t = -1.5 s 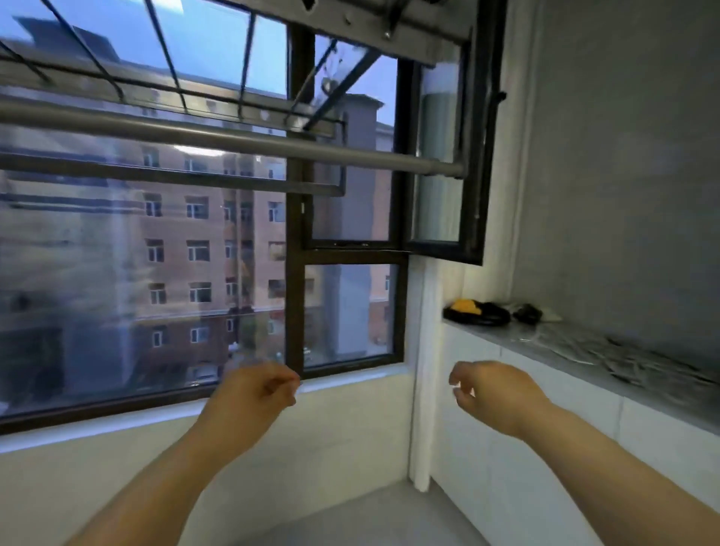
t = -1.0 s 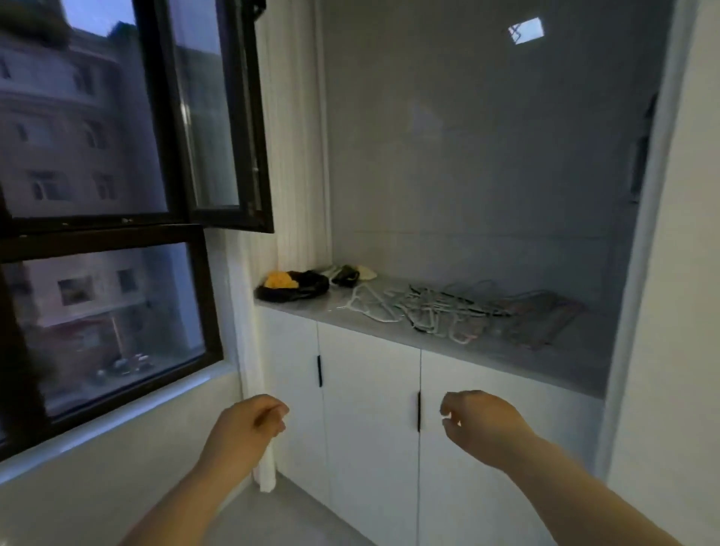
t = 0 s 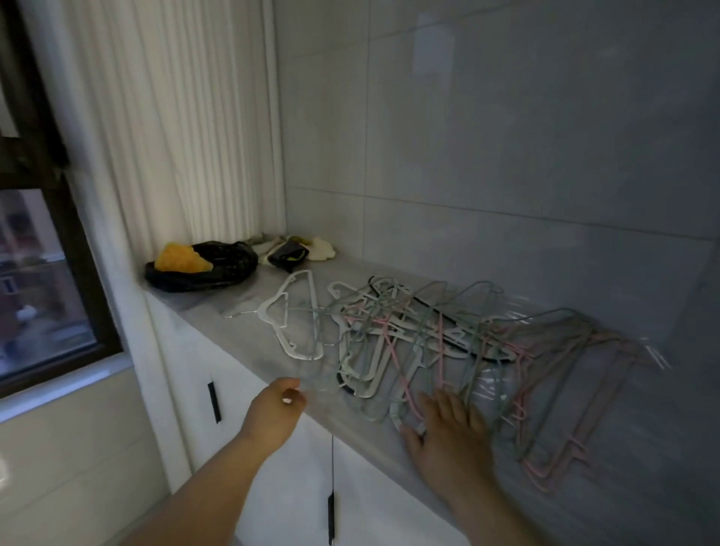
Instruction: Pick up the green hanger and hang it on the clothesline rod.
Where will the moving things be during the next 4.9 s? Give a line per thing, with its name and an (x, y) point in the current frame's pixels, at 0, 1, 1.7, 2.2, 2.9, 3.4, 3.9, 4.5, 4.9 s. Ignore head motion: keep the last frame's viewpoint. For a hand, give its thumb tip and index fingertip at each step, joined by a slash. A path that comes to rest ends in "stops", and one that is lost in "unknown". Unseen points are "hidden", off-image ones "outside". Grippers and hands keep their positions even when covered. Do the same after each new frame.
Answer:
green wire hanger: (349, 343) (312, 323) (115, 325) hidden hidden hidden hidden hidden hidden
left hand: (302, 399)/(299, 388) (275, 368)/(279, 361) outside unknown
right hand: (402, 415)/(414, 397) (410, 420)/(414, 391) (265, 334)/(275, 273) outside unknown

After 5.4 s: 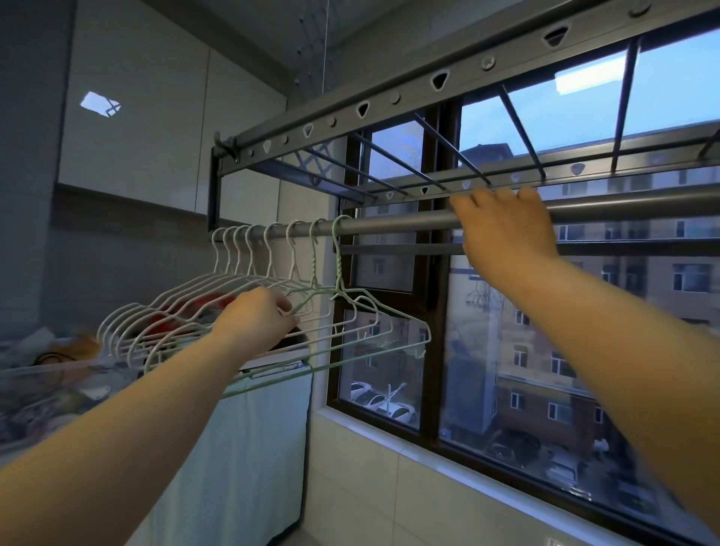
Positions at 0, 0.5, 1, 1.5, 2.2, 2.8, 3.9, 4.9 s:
left hand: (295, 311)/(292, 308) (328, 297)/(334, 291) (586, 469)/(619, 496) unknown
right hand: (468, 225)/(456, 189) (503, 288)/(486, 247) outside unknown

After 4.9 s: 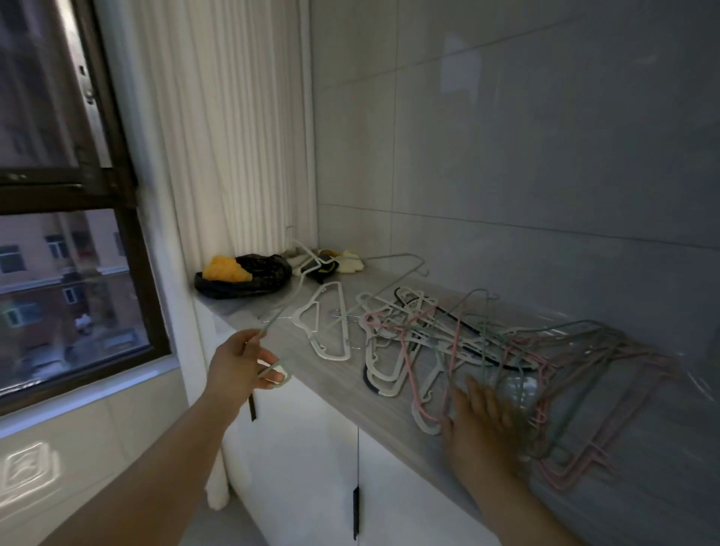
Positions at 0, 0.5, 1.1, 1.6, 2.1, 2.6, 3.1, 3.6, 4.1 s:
green wire hanger: (332, 295) outside hidden hidden hidden hidden hidden hidden hidden
left hand: (258, 336)/(270, 329) outside unknown
right hand: (443, 399)/(449, 364) (142, 344)/(164, 267) unknown

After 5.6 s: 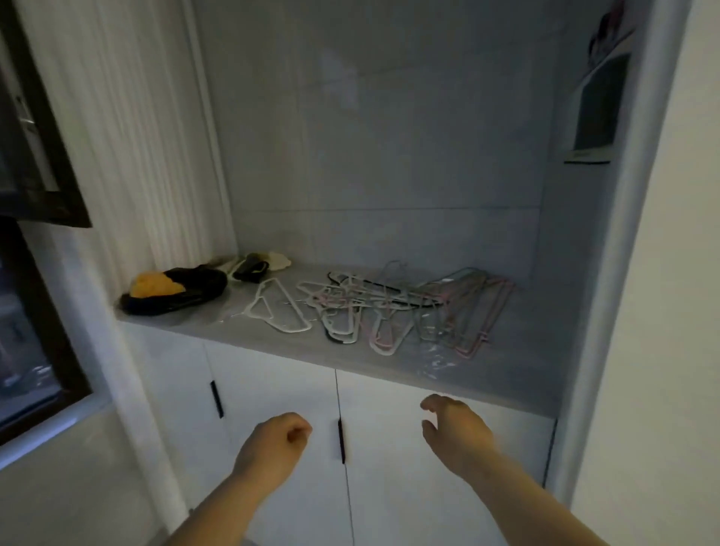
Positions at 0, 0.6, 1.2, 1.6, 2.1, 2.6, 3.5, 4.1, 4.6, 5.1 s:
green wire hanger: (386, 299) (386, 299) (393, 293) (385, 281) (366, 249) (213, 291) hidden hidden hidden hidden
left hand: (305, 426)/(316, 430) (369, 335)/(371, 332) (390, 319)/(381, 330) (352, 311)/(363, 306) (318, 288)/(326, 285) (5, 436)/(78, 406) unknown
right hand: (422, 410)/(416, 391) (427, 328)/(431, 315) (427, 345)/(429, 350) (428, 357)/(430, 351) (424, 342)/(427, 329) (279, 271)/(283, 230) unknown

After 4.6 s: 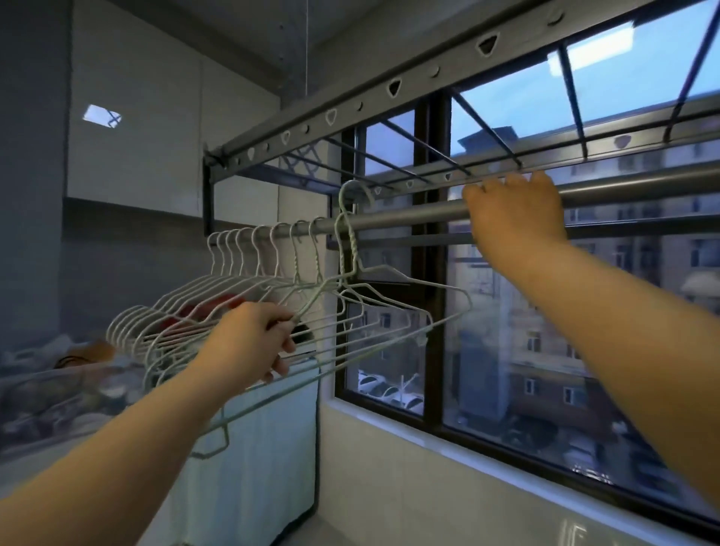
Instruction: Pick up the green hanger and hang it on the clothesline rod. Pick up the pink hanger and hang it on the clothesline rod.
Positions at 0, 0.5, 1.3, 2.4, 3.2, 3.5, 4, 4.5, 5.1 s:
green wire hanger: (354, 315) (374, 327) (376, 327) hidden hidden hidden hidden hidden hidden
left hand: (288, 319)/(299, 314) (320, 324)/(330, 317) (329, 322)/(322, 297) outside unknown

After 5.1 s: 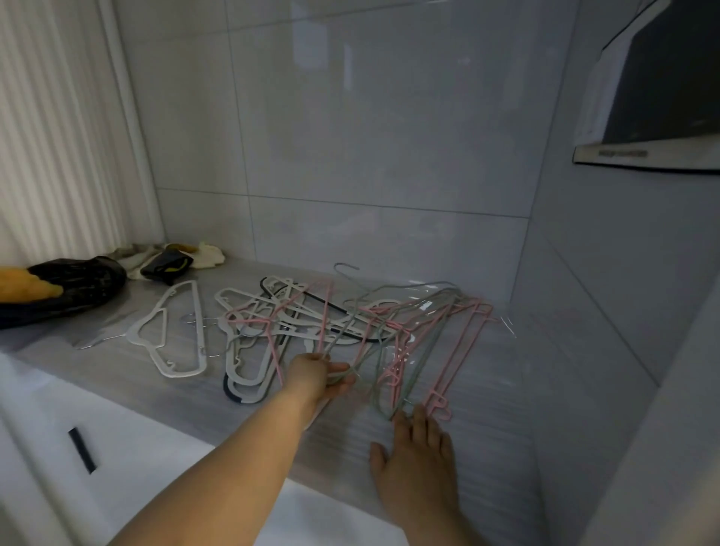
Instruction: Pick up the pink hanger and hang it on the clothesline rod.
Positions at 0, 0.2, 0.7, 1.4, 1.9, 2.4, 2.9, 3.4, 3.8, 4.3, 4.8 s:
green wire hanger: (382, 315) (371, 288) (296, 279) hidden hidden hidden hidden hidden hidden hidden hidden
left hand: (329, 368)/(330, 360) (309, 347)/(315, 341) (118, 364)/(142, 360) unknown
right hand: (374, 442)/(402, 422) (364, 480)/(393, 472) (303, 379)/(320, 330) unknown

